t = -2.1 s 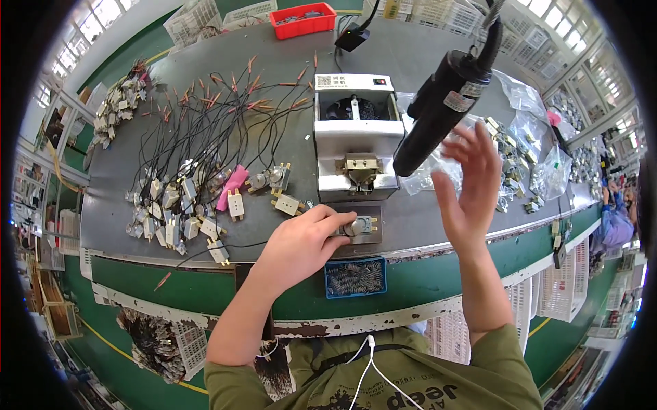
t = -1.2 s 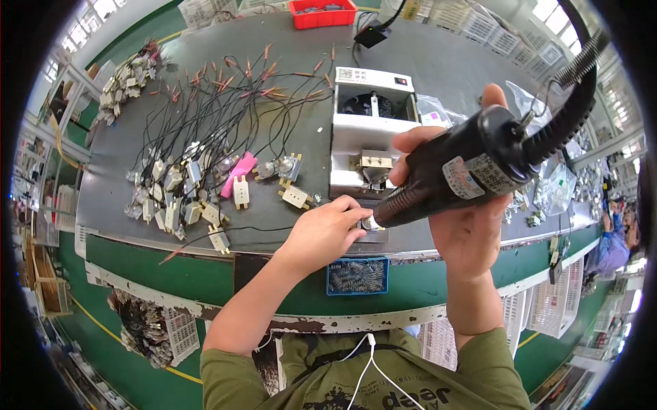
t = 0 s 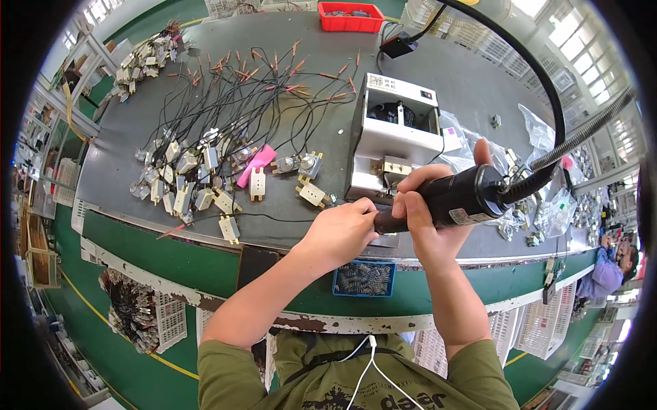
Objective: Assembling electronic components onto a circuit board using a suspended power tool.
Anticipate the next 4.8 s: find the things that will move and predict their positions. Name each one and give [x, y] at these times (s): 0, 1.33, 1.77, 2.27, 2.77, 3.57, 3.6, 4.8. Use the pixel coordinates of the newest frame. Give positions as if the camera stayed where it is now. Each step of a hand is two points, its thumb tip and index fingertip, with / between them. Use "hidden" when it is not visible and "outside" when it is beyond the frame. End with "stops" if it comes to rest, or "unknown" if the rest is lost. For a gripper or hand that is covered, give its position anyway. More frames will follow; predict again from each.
black suspended electric screwdriver: [452, 200] [463, 205] [460, 207] [448, 190] [441, 178] [437, 200] [437, 199] [478, 168]
right hand: [401, 195]/[471, 136] [424, 197]/[491, 141] [426, 202]/[493, 144] [396, 195]/[449, 127] [393, 206]/[416, 114] [383, 201]/[455, 132] [382, 201]/[455, 132] [444, 146]/[514, 116]

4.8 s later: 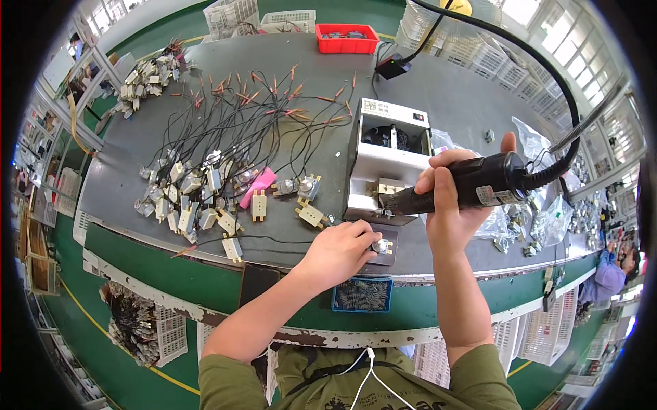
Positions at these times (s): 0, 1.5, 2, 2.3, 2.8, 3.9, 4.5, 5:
black suspended electric screwdriver: [467, 187] [453, 226] [451, 228] [447, 228] [464, 212] [467, 231] [443, 173] [443, 173]
metal switch component with black wire: [381, 246] [382, 246] [381, 246] [380, 247] [384, 264] hidden hidden hidden
left hand: [374, 256]/[377, 237] [376, 257]/[377, 237] [376, 257]/[378, 237] [375, 257]/[378, 238] [369, 273]/[382, 256] [186, 338]/[172, 332] [222, 266]/[215, 253] [404, 309]/[429, 300]
right hand: [433, 168]/[501, 133] [422, 217]/[487, 170] [415, 221]/[481, 173] [404, 223]/[468, 170] [423, 210]/[478, 153] [468, 208]/[503, 166] [492, 292]/[529, 261] [480, 407]/[494, 390]

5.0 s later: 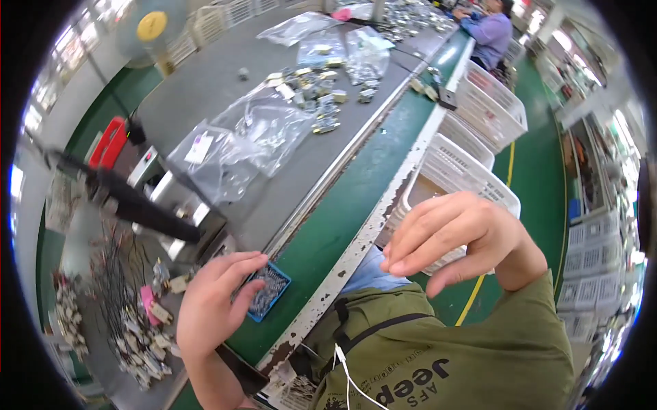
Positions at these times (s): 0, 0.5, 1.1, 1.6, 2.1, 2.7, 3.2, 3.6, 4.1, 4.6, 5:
metal switch component with black wire: [177, 354] [177, 354] [177, 354] [177, 354] [177, 354] [177, 354] [166, 347] [191, 356] [218, 309] [269, 244] [255, 251]
white plastic crate with cardboard liner: [452, 200] [452, 200] [452, 200] [452, 200] [445, 209] [435, 236] [404, 246] stops
left hand: [257, 284]/[259, 260] [326, 239]/[341, 216] [344, 193]/[351, 173] [260, 255]/[270, 225] [174, 328]/[162, 312] [156, 347]/[143, 338] [186, 343]/[163, 332] [192, 344]/[182, 328] [217, 318]/[205, 295] [181, 315]/[171, 307] [216, 325]/[207, 313]
right hand: [427, 293]/[399, 275] [548, 346]/[552, 347] [517, 398]/[527, 384] [463, 386]/[447, 395] [407, 255]/[396, 259] [379, 253]/[374, 264] [255, 282]/[238, 299] [266, 249]/[232, 259] [252, 311]/[214, 281] [288, 262]/[251, 245] [276, 263]/[248, 256]

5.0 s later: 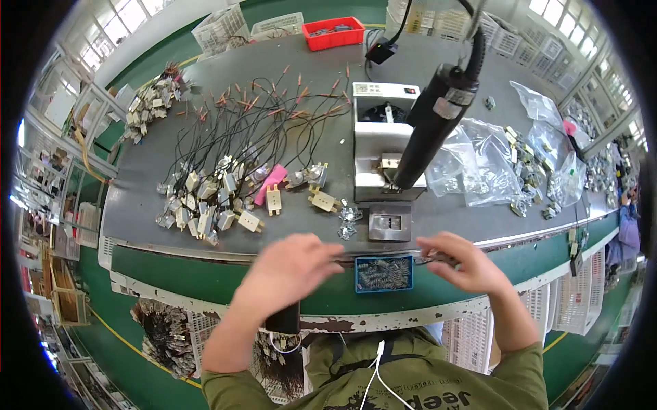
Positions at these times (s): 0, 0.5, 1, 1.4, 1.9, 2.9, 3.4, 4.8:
black suspended electric screwdriver: [435, 121] [435, 121] [435, 121] [443, 115] [487, 171] [460, 189] [458, 183] [445, 179]
metal switch component with black wire: [441, 256] [387, 222] [386, 222] [397, 223] stops
left hand: [331, 266]/[336, 251] [357, 241]/[356, 230] [367, 238]/[369, 225] [387, 238]/[393, 224] [391, 236]/[393, 226] [392, 237]/[397, 221] stops
right hand: [431, 273]/[420, 248] [396, 239]/[394, 216] [398, 236]/[395, 215] [420, 147]/[470, 84] [534, 188]/[510, 104] [423, 192]/[493, 134] [423, 191]/[489, 127] [431, 216]/[468, 117]

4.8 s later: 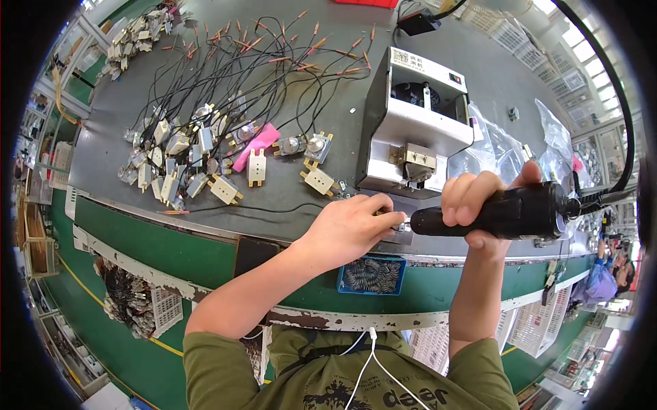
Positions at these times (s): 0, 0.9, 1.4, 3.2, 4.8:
black suspended electric screwdriver: [498, 214] [497, 225] [492, 232] [541, 193] [508, 209]
metal switch component with black wire: [402, 223] [402, 224] [400, 223] [380, 221] [388, 219]
left hand: [391, 235]/[399, 221] [388, 235]/[398, 221] [388, 235]/[398, 221] [377, 234]/[393, 217] [383, 232]/[390, 211]
right hand: [456, 240]/[533, 145] [450, 229]/[541, 161] [445, 219]/[540, 168] [555, 237]/[542, 136] [445, 194]/[543, 137]

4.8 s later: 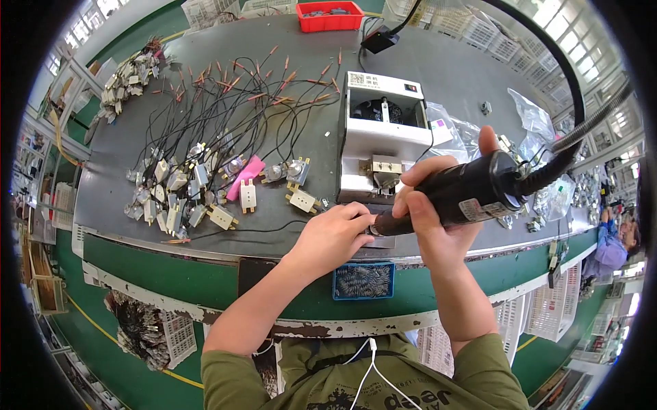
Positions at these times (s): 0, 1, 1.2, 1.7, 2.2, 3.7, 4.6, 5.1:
black suspended electric screwdriver: [457, 195] [448, 139] stops
metal switch component with black wire: [375, 229] [563, 251] [562, 245] hidden hidden hidden hidden hidden
metal switch component with black wire: [298, 171] [298, 171] [298, 171] [298, 171] [302, 173] [214, 220] [369, 231] [366, 228]
left hand: [370, 240]/[373, 220] [336, 265]/[349, 258] [326, 259]/[340, 252] [289, 243]/[299, 232] [311, 192]/[297, 165] [216, 215]/[215, 201] [338, 250]/[343, 237] [343, 245]/[344, 235]
right hand: [403, 194]/[489, 123] [571, 257]/[569, 249] [574, 244]/[579, 251] [462, 234]/[463, 241] [353, 242]/[340, 217] [420, 277]/[412, 266] [380, 243]/[378, 220] [380, 240]/[377, 223]

